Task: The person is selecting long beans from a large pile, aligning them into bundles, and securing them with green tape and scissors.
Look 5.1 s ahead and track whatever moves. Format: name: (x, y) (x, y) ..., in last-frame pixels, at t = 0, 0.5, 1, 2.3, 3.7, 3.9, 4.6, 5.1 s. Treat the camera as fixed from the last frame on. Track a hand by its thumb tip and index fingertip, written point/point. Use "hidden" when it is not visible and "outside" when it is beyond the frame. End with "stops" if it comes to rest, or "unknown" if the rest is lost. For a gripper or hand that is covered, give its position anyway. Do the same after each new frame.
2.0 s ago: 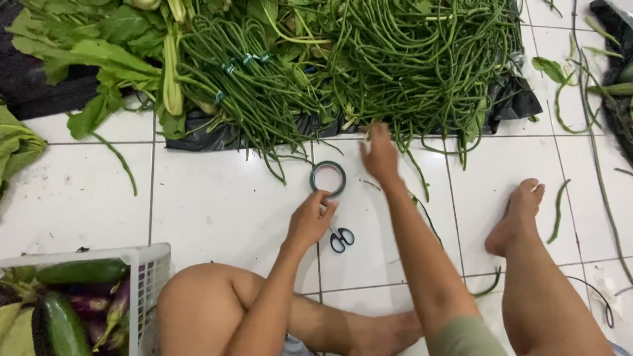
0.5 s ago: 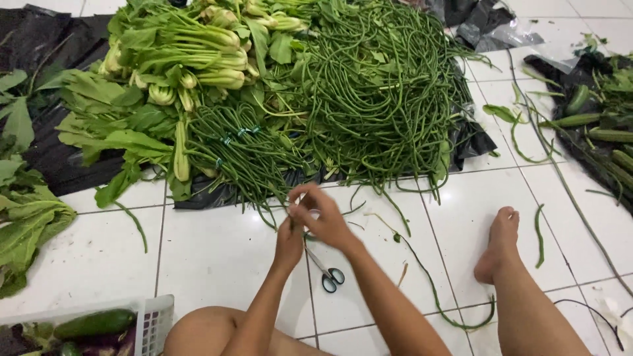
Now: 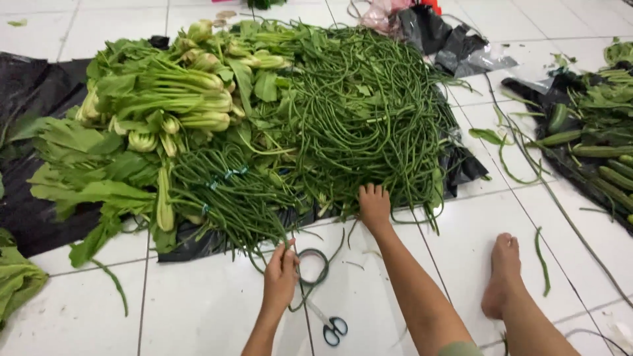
bunch of long beans: (295, 269) (294, 258) (288, 247) (290, 261) (285, 264) (289, 261) (277, 249) (298, 271)
left hand: (290, 253)/(295, 241) (300, 248)/(304, 253) (298, 256)/(292, 241) (278, 240)/(297, 247) (274, 238)/(290, 252) (282, 238)/(296, 252) (262, 233)/(288, 239) (300, 266)/(311, 261)
right hand: (362, 211)/(364, 190) (357, 211)/(357, 209) (295, 245)/(294, 239) (311, 165)/(320, 176) (309, 193)/(310, 191) (309, 197)/(312, 187) (309, 231)/(304, 229) (304, 264)/(316, 270)

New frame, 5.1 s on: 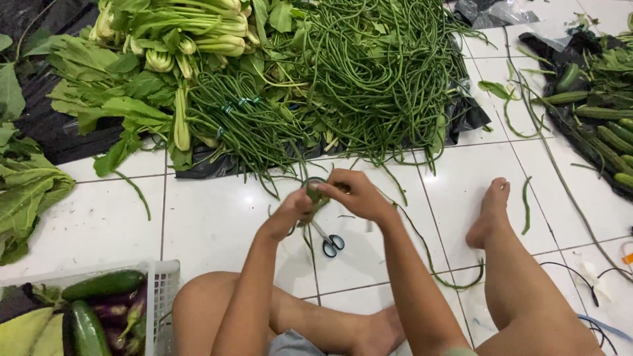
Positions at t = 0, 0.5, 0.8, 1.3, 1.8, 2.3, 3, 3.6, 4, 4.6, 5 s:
bunch of long beans: (313, 198) (305, 208) (300, 195) (302, 184) (315, 171) (308, 149) (275, 156) (284, 159) (295, 171) (295, 171) (303, 169)
left hand: (314, 195)/(324, 195) (306, 221)/(306, 225) (300, 205)/(294, 210) (292, 187)/(283, 201) (287, 188)/(274, 210) (266, 167)/(284, 186) (257, 165)/(271, 186) (266, 164)/(277, 189) (306, 179)/(305, 183) (299, 176)/(297, 196) (300, 181)/(298, 193)
right hand: (321, 189)/(331, 196) (315, 221)/(305, 181) (310, 201)/(313, 201) (323, 188)/(326, 197) (358, 160)/(360, 182) (349, 162)/(338, 172) (326, 204)/(325, 226) (343, 192)/(330, 195) (306, 214)/(306, 189) (312, 187)/(337, 131) (320, 181)/(320, 186)

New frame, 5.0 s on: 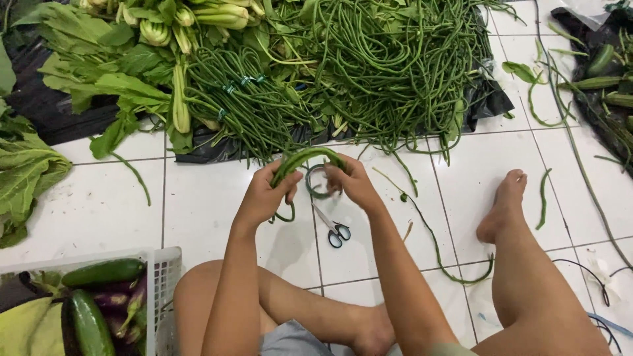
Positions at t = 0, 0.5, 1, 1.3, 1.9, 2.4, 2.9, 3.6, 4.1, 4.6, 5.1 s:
green tape roll: (319, 181) (319, 181) (319, 181) (319, 181) (319, 181) (307, 176) (301, 185) (310, 237) (330, 355) outside (471, 349)
bunch of long beans: (306, 155) (307, 173) (305, 180) (299, 183) (278, 190) (279, 195) (278, 194) (288, 222) (292, 278) (249, 313) (366, 282)
left hand: (301, 169)/(299, 182) (310, 164)/(309, 169) (326, 193)/(308, 163) (319, 199)/(307, 184) (296, 187)/(288, 194) (297, 182)/(294, 189) (291, 176)/(294, 180) (319, 204)/(310, 221) (328, 253)/(316, 273) (278, 283)/(281, 284) (403, 262)/(391, 276)
right hand: (324, 168)/(324, 174) (312, 172)/(308, 160) (339, 163)/(308, 151) (339, 162)/(303, 155) (324, 200)/(321, 194) (309, 190)/(312, 181) (307, 200)/(307, 194) (306, 232)/(311, 232) (317, 308)/(318, 292) outside/(301, 343) (397, 280)/(383, 279)

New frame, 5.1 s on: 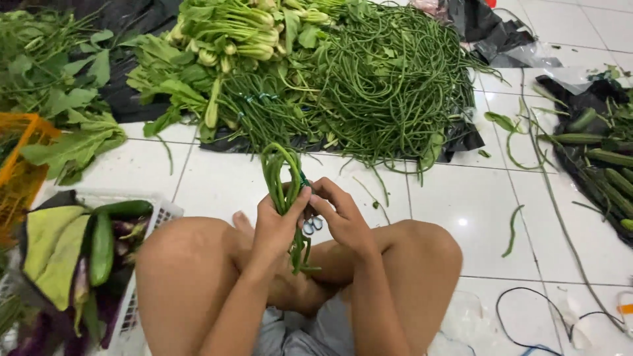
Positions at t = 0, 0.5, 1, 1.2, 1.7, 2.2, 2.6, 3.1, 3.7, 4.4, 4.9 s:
green tape roll: (305, 186) (326, 177) (307, 179) (302, 183) (294, 192) (298, 176) stops
bunch of long beans: (287, 196) (305, 177) (288, 173) (287, 176) (284, 165) (279, 171) (280, 171) (282, 175) stops
left hand: (312, 186)/(307, 200) (326, 170)/(320, 190) (305, 170)/(300, 178) (299, 181)/(293, 188) (284, 172)/(284, 172) (299, 163)/(292, 180) (298, 163)/(293, 179) (298, 167)/(294, 181) stops
right hand: (305, 196)/(301, 200) (331, 175)/(320, 193) (307, 171)/(300, 185) (303, 179)/(318, 161) (299, 184)/(298, 187) (298, 176)/(289, 182) (299, 181)/(290, 186) (300, 183)/(293, 188) (300, 184)/(294, 191) stops

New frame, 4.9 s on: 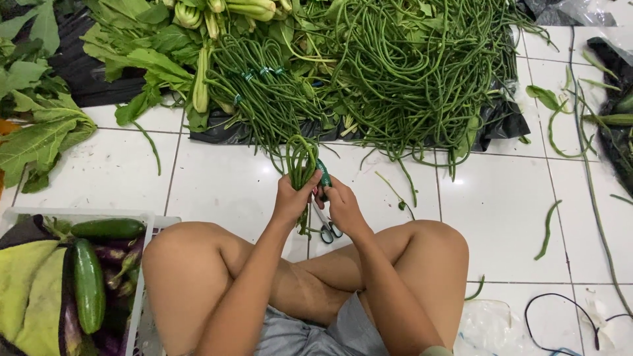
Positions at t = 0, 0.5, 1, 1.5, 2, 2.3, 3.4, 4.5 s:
green tape roll: (323, 179) (323, 179) (311, 169) (310, 171) (305, 172) stops
left hand: (322, 170)/(314, 189) (329, 168)/(320, 186) (315, 163)/(307, 176) (324, 172)/(311, 179) (329, 177)/(318, 184) (328, 178)/(317, 185) (323, 172)/(313, 184) (327, 175)/(318, 186)
right hand: (327, 189)/(319, 200) (326, 191)/(315, 195) (326, 179)/(323, 176) (325, 180)/(326, 179) (329, 182)/(327, 182) (328, 183)/(325, 184) (336, 179)/(334, 179) (329, 184)/(329, 182)

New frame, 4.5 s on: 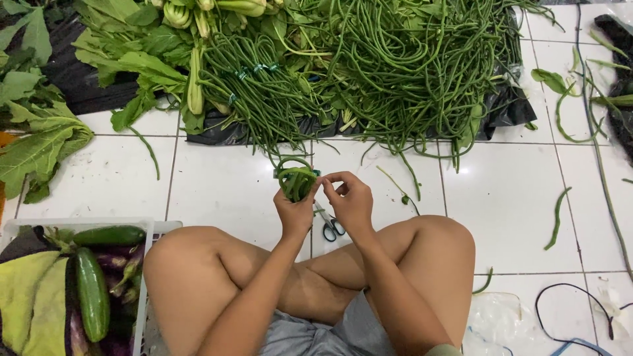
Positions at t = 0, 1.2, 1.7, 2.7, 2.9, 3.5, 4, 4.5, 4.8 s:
green tape roll: (300, 173) (306, 174) (309, 177) (312, 175) (314, 174) (310, 163) (332, 195) (320, 204) (320, 203)
left hand: (322, 175)/(314, 186) (323, 178)/(315, 185) (324, 177)/(313, 184) (322, 171)/(312, 182) (318, 167)/(309, 179) (289, 157)/(302, 173) (304, 186)/(296, 184) (306, 196)/(297, 181) (312, 195)/(306, 186)
right hand: (325, 184)/(325, 182) (328, 184)/(328, 183) (331, 186)/(329, 184) (326, 181)/(327, 186) (329, 176)/(329, 182) (366, 161)/(364, 165) (337, 176)/(337, 181) (314, 185)/(316, 190) (311, 182)/(313, 185)

